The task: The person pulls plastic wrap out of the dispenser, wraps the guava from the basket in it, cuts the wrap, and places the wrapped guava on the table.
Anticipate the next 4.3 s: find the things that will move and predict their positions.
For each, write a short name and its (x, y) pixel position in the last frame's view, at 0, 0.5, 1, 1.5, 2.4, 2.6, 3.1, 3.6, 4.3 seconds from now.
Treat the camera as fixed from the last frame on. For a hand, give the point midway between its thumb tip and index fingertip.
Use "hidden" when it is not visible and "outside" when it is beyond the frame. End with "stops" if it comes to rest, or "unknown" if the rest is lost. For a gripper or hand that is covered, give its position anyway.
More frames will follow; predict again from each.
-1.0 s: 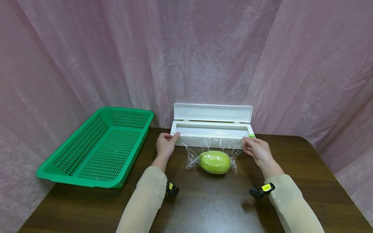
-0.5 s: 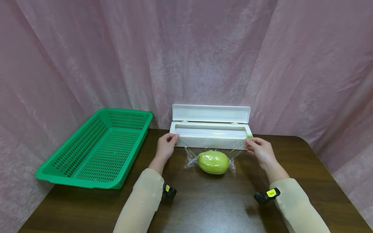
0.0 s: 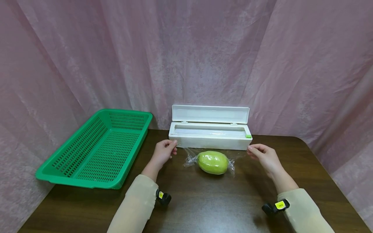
sheet of clear plastic wrap: (212, 155) (212, 157) (211, 158) (212, 157) (216, 158) (218, 158) (217, 159) (214, 161) (214, 161)
left hand: (175, 143) (174, 152) (173, 155) (178, 151) (216, 157) (218, 160) (217, 161) (214, 161) (210, 162)
right hand: (245, 147) (247, 159) (247, 161) (250, 159) (241, 160) (241, 161) (229, 161) (227, 164) (227, 159)

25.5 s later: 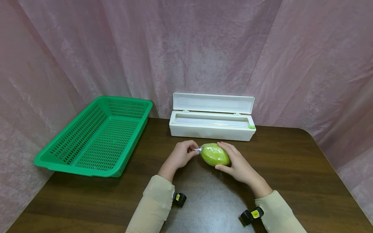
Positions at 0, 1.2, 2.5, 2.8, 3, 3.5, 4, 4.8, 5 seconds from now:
right hand: (214, 154) (213, 155) (212, 156) (212, 157) (211, 157) (227, 154) stops

